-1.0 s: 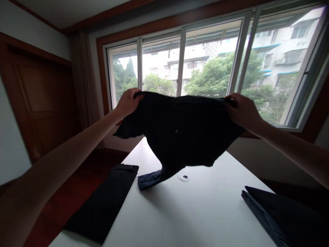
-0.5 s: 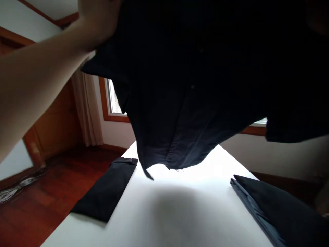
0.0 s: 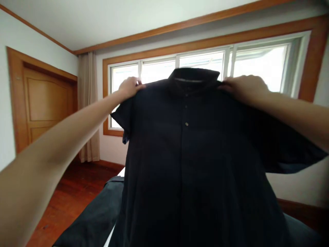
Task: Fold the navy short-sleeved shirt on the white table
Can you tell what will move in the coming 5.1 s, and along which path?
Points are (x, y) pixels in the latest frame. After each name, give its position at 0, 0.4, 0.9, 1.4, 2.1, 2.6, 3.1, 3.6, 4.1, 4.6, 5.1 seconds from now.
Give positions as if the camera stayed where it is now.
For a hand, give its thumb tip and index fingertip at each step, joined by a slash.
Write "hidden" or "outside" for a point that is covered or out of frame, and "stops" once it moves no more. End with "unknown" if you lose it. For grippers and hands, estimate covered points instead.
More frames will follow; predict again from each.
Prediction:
navy short-sleeved shirt: (188, 172) (180, 195) (179, 210) (179, 210) (178, 207) (177, 205) (176, 207) (176, 207) (176, 204) (176, 206) (178, 209)
left hand: (145, 85)/(139, 85) (155, 140)/(156, 140) (170, 178)/(169, 174) (170, 175)/(168, 171) (165, 174)/(164, 171) (150, 163)/(149, 161) (139, 167)/(136, 167) (141, 172)/(139, 168) (148, 169)/(155, 165) (155, 185)/(155, 177) (172, 175)/(169, 171)
right hand: (218, 88)/(228, 86) (199, 145)/(198, 143) (185, 179)/(187, 176) (186, 177)/(187, 174) stops

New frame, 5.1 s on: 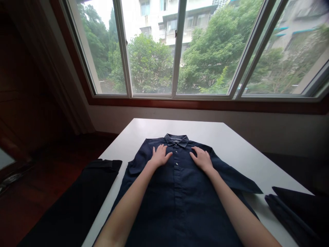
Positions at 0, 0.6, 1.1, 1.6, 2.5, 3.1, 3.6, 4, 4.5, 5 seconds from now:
navy short-sleeved shirt: (177, 192) (177, 198) (178, 199) (177, 199) (179, 201) (176, 200) (177, 199) (178, 198) (178, 198) (175, 198)
right hand: (192, 152)/(192, 148) (222, 179)/(211, 163) (232, 170)/(227, 169) (234, 145)/(232, 150) (251, 156)/(245, 160) (201, 164)/(203, 169) (212, 150)/(207, 146) (212, 148)/(211, 150) (213, 149)/(210, 147) (233, 181)/(232, 179)

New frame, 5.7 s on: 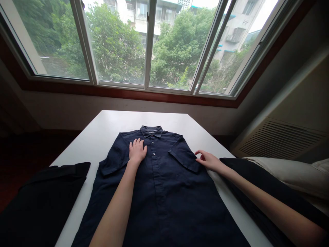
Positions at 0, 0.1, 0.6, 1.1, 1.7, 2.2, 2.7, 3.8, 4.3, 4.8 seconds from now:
left hand: (145, 146)/(143, 141) (145, 146)/(144, 141) (145, 146)/(143, 141) (146, 146)/(144, 141) (138, 140)/(142, 137) (112, 164)/(112, 155) (133, 143)/(132, 139) (137, 138)/(135, 135) stops
right hand: (196, 159)/(195, 156) (197, 158)/(196, 156) (181, 143)/(179, 139) (176, 144)/(178, 137) (174, 146)/(175, 140) (174, 146)/(174, 140) (174, 145)/(174, 140) (164, 137)/(165, 134) (164, 137)/(167, 135) (162, 139)/(167, 135)

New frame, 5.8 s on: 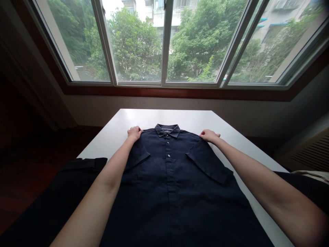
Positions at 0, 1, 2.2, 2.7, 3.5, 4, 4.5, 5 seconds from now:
navy short-sleeved shirt: (170, 187) (166, 184) (166, 192) (165, 194) (164, 189) (164, 189) (165, 192) (166, 192)
left hand: (142, 130)/(141, 131) (133, 127)/(133, 127) (138, 166)/(139, 154) (138, 165)/(139, 154) unknown
right hand: (201, 135)/(200, 137) (192, 129)/(193, 130) (213, 162)/(207, 158) (213, 157)/(210, 156) (218, 159)/(215, 157) (222, 158)/(217, 157) (213, 162)/(207, 160) (211, 163)/(206, 159)

